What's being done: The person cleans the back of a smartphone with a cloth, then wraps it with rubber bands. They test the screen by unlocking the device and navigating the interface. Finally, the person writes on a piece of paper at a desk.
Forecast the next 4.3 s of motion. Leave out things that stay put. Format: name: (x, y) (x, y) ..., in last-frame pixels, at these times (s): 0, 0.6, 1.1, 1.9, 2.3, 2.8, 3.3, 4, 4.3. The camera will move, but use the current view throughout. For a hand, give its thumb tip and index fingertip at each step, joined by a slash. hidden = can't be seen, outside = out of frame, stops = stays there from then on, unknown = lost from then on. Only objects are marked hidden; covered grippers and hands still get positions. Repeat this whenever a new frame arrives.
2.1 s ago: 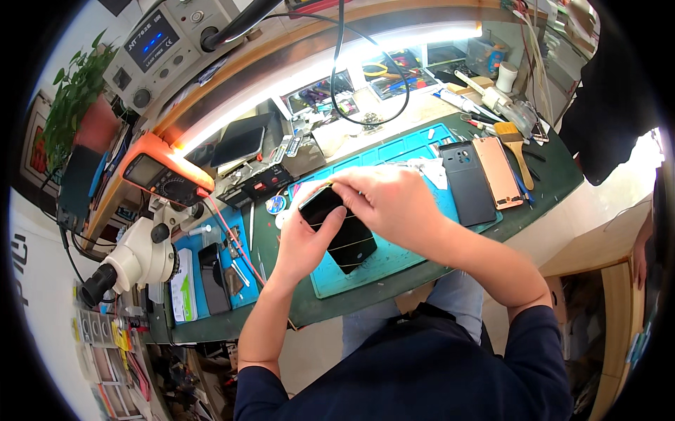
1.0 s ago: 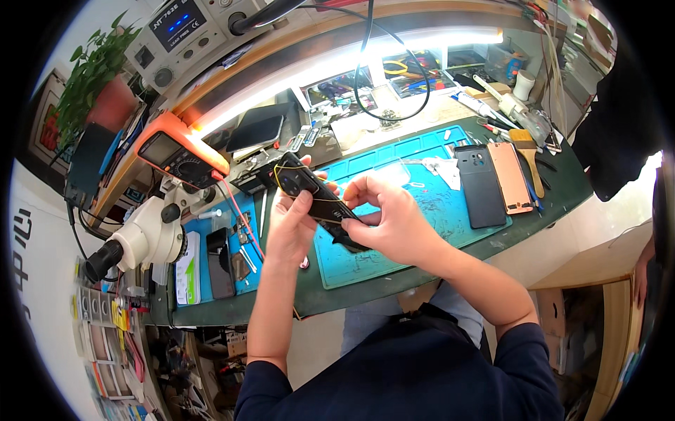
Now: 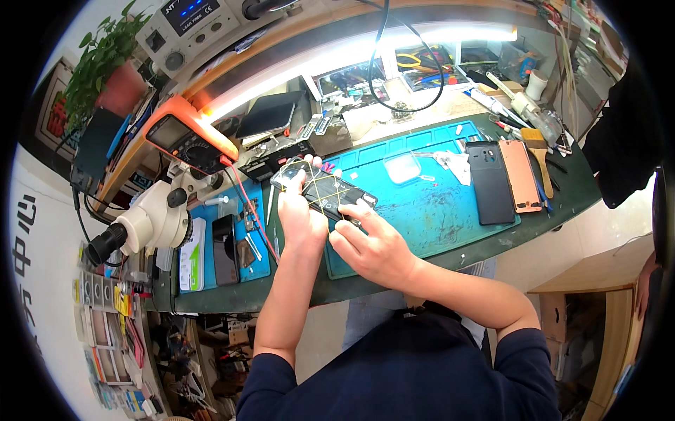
black smartphone: (324, 193) (315, 196) (315, 196) (307, 186) (315, 189) (344, 211) (337, 209) (338, 211) (342, 213)
yellow rubber band: (322, 193) (317, 201) (318, 201) (307, 186) (318, 192) (343, 211) (336, 210) (337, 212) (341, 213)
left hand: (297, 168)/(305, 157) (310, 179)/(312, 156) (308, 177)/(312, 157) (288, 168)/(296, 151) (299, 171)/(296, 151) (303, 182)/(350, 168) (289, 191)/(348, 175) (286, 194)/(342, 186) (292, 190)/(357, 177)
right hand: (344, 244)/(342, 236) (394, 181)/(380, 163) (420, 162)/(402, 149) (344, 271)/(333, 247) (353, 228)/(349, 236) (379, 245)/(371, 237) (374, 238)/(371, 210) (364, 233)/(365, 215) (368, 226)/(366, 217)

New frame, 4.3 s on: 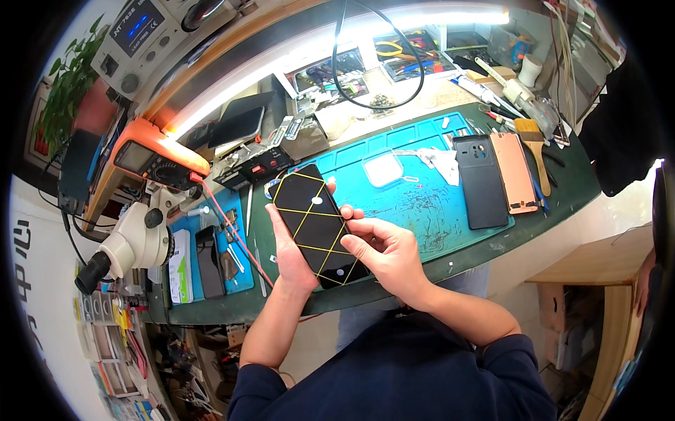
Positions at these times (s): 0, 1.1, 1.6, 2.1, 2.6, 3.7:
black smartphone: (317, 225) (330, 226) (335, 228) (331, 226) (325, 221) (324, 222)
yellow rubber band: (317, 225) (326, 219) (332, 219) (328, 217) (321, 211) (321, 212)
left hand: (265, 204)/(332, 185) (279, 200)/(342, 188) (283, 202)/(351, 192) (277, 200)/(346, 187) (272, 198)/(332, 179) (273, 199)/(331, 180)
right hand: (345, 240)/(344, 228) (364, 237)/(359, 221) (366, 247)/(352, 203) (408, 193)/(386, 171) (367, 288)/(343, 257) (366, 285)/(343, 257)

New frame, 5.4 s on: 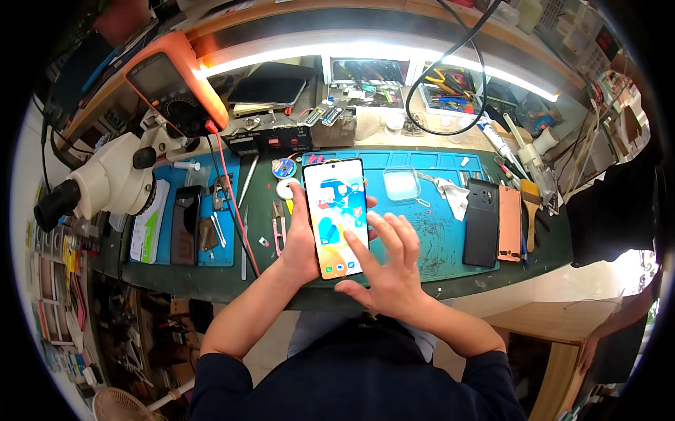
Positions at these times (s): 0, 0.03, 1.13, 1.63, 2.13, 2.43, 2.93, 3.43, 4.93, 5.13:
right hand: (337, 285)/(349, 236) (334, 288)/(343, 240) (352, 233)/(370, 179) (366, 263)/(376, 218) (351, 265)/(353, 219) (357, 262)/(367, 212) (361, 263)/(367, 217) unknown

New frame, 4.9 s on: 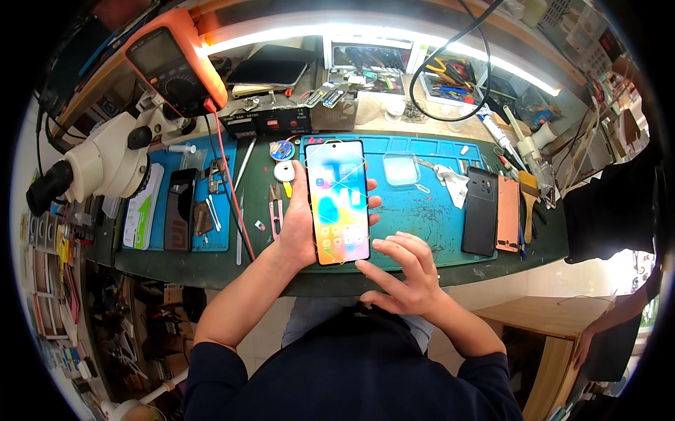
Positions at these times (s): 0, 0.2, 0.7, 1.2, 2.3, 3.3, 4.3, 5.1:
black smartphone: (339, 202) (339, 203) (339, 202) (343, 207) (520, 290) (501, 217) (493, 211) (490, 211)
black phone case: (480, 212) (480, 212) (480, 212) (480, 212) (464, 211) (520, 214) (510, 214) (504, 213)
yellow rubber band: (339, 193) (339, 193) (339, 193) hidden (520, 290) (501, 213) (493, 211) (490, 211)
left hand: (292, 161)/(362, 165) (293, 160)/(363, 165) (293, 160)/(361, 163) (296, 171)/(365, 169) (464, 172)/(460, 157) (504, 193)/(501, 173) (504, 183)/(501, 154) (501, 181)/(497, 152)
right hand: (361, 300)/(360, 264) (356, 301)/(352, 265) (379, 272)/(383, 268) (361, 283)/(400, 228) (532, 334)/(489, 285) (475, 251)/(520, 225) (493, 267)/(499, 235) (489, 271)/(485, 243)

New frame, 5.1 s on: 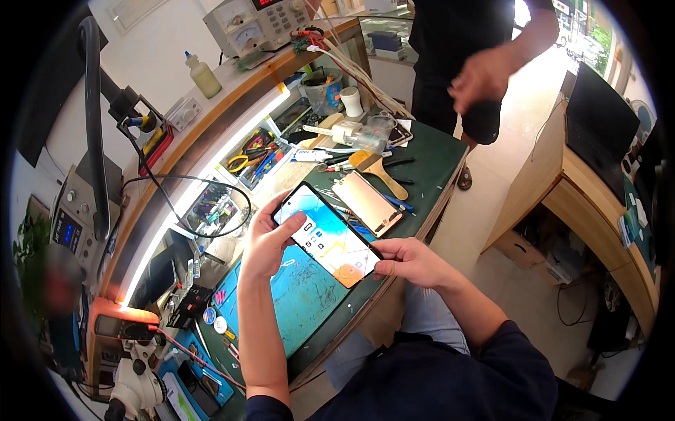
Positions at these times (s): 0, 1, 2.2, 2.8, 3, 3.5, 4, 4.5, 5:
black smartphone: (326, 235) (322, 233) (326, 226) (336, 209) (336, 218) (294, 287) (276, 302) (279, 307) (276, 293)
black phone case: (343, 219) (339, 217) (340, 210) (339, 187) (375, 204) (290, 266) (261, 289) (265, 295) (264, 269)
yellow rubber band: (326, 235) (322, 233) (326, 226) (336, 209) (336, 218) (292, 279) (272, 298) (273, 294) (274, 291)
left hand: (302, 214)/(295, 191) (296, 209)/(291, 191) (296, 204)/(296, 195) (300, 200)/(301, 195) (310, 230)/(302, 213) (271, 277)/(273, 258) (250, 307)/(244, 289) (264, 307)/(251, 297) (256, 286)/(248, 265)
right hand: (374, 267)/(357, 250) (374, 260)/(357, 247) (377, 237)/(359, 231) (374, 227)/(366, 201) (374, 232)/(362, 204) (306, 280)/(289, 254) (286, 298)/(278, 272) (278, 308)/(277, 285) (271, 273)/(262, 265)

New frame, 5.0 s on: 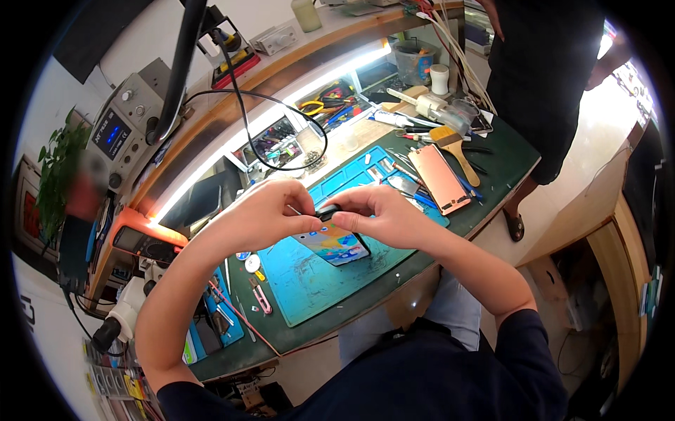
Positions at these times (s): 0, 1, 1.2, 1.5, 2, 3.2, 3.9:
black smartphone: (333, 242) (333, 271) (333, 275) (333, 283) (348, 269) stops
black phone case: (331, 214) (350, 278) (350, 274) (339, 259) (371, 232) (406, 235) (406, 235)
yellow rubber band: (332, 240) hidden hidden hidden (348, 267) (345, 272) (343, 272)
left hand: (316, 230)/(311, 207) (319, 278)/(356, 259) (321, 274)/(354, 255) (326, 268)/(349, 247) (339, 268)/(349, 251) (315, 264)/(347, 252) (318, 261)/(345, 248)
right hand: (336, 220)/(326, 210) (352, 285)/(351, 253) (341, 284)/(340, 244) (353, 300)/(346, 242) (391, 244)/(386, 212) (341, 261)/(344, 237) (342, 253)/(346, 229)

